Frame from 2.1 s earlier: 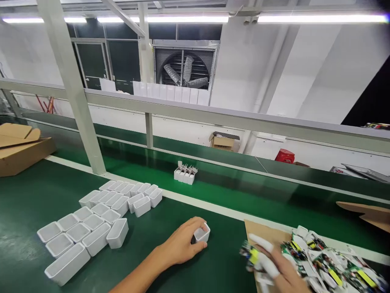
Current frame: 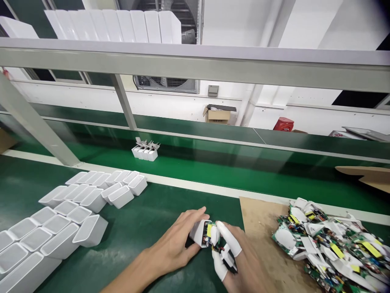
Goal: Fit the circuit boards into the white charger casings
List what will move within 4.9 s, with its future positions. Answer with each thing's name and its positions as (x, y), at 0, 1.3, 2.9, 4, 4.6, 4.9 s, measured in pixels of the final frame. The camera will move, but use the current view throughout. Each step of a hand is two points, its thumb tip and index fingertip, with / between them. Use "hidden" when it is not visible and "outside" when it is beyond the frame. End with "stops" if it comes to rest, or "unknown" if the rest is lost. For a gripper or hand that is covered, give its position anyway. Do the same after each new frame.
white charger casing: (198, 233) (207, 234) (203, 227) (230, 207) stops
circuit board with white plug cap: (211, 236) (209, 222) (213, 216) (232, 198) stops
white charger casing: (90, 230) (90, 230) (90, 230) (88, 228) (198, 220) (193, 230)
left hand: (198, 239)/(206, 208) (206, 258)/(196, 202) (204, 238)/(207, 211) (95, 228)/(90, 228) (195, 228)/(196, 229) (198, 247)/(191, 243)
right hand: (225, 249)/(218, 225) (221, 244)/(208, 236) (216, 241)/(212, 221) unknown

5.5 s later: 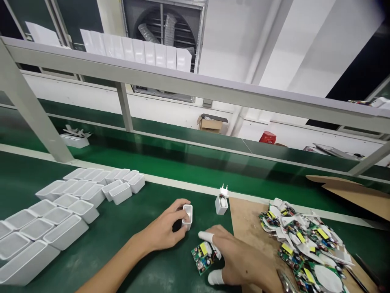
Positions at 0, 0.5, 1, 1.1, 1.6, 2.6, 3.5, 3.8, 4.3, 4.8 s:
white charger casing: (187, 216) (192, 215) (198, 227) (199, 228) (199, 219) (201, 221) (204, 225) (203, 223) (206, 223) (208, 221)
circuit board with white plug cap: (203, 256) (202, 238) (217, 216) (217, 214) (209, 225) (208, 226) (203, 219) (207, 216) (205, 217) (199, 219)
left hand: (183, 227)/(187, 227) (183, 233)/(192, 198) (196, 260)/(197, 205) (197, 254)/(202, 215) (192, 229)/(206, 207) (196, 230)/(208, 211) (197, 225)/(201, 204) (200, 235)/(196, 198) (202, 232)/(197, 198) (197, 223)/(200, 202)
right hand: (212, 267)/(199, 232) (216, 245)/(206, 222) (224, 227)/(224, 207) (225, 227)/(225, 206) (221, 239)/(214, 214) (220, 242)/(215, 214) (211, 235)/(202, 223) (214, 234)/(203, 223) (215, 235)/(205, 226) (212, 236)/(203, 222)

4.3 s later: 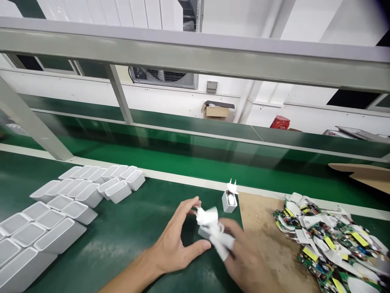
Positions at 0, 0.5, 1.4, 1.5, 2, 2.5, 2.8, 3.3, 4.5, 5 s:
white charger casing: (208, 232) (209, 231) (208, 229) (210, 231) (210, 229) (208, 227) (211, 225) (210, 232) (221, 201) (221, 201)
circuit board with white plug cap: (209, 220) (201, 222) (206, 211) (206, 214) (205, 214) (206, 214) (207, 215) (204, 217) (222, 191) (222, 191)
white charger casing: (135, 179) (135, 179) (135, 179) (135, 179) (135, 179) (135, 179) (135, 179) (135, 179) (135, 179) (161, 195)
left hand: (205, 238)/(198, 199) (200, 226)/(202, 203) (211, 251)/(197, 202) (211, 250)/(200, 208) (213, 250)/(206, 210) (214, 258)/(194, 198) (212, 259)/(193, 197) (213, 248)/(200, 209) (154, 181)/(153, 175) unknown
right hand: (221, 241)/(209, 231) (218, 241)/(207, 226) (218, 225)/(209, 223) (218, 227)/(209, 227) (218, 227)/(207, 227) (216, 238)/(207, 222) (217, 238)/(207, 225) (216, 226)/(206, 226) unknown

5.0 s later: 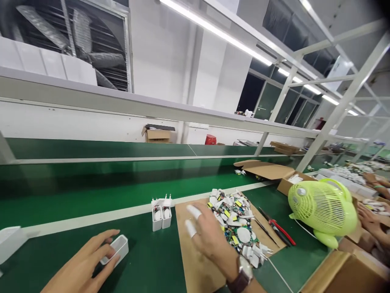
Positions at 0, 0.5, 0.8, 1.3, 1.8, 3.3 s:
white charger casing: (66, 254) (113, 258) (106, 264) (102, 269) (107, 264) (109, 270)
circuit board with white plug cap: hidden (230, 214) (156, 281) (139, 260) (137, 260) (130, 264)
right hand: (194, 221)/(189, 207) (226, 216)/(223, 195) (173, 265)/(158, 244) (152, 272)/(141, 251) (155, 265)/(139, 248) (150, 272)/(136, 245)

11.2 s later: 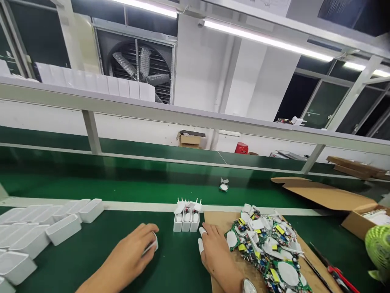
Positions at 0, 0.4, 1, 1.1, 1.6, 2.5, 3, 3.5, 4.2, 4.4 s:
white charger casing: (151, 243) (148, 248) (143, 255) (142, 256) (142, 255) (149, 253) (151, 254) (153, 255) (156, 255) (160, 253)
circuit board with white plug cap: (224, 186) (214, 184) (219, 183) (221, 193) (158, 267) (157, 247) (159, 247) (161, 250) (163, 251) (162, 253)
right hand: (205, 244)/(202, 236) (214, 197)/(216, 192) (219, 181)/(221, 185) (224, 186)/(225, 195) (169, 261)/(170, 248) (179, 265)/(168, 240) (181, 266)/(168, 236) (179, 268)/(168, 239) (179, 273)/(166, 249) (172, 274)/(171, 238)

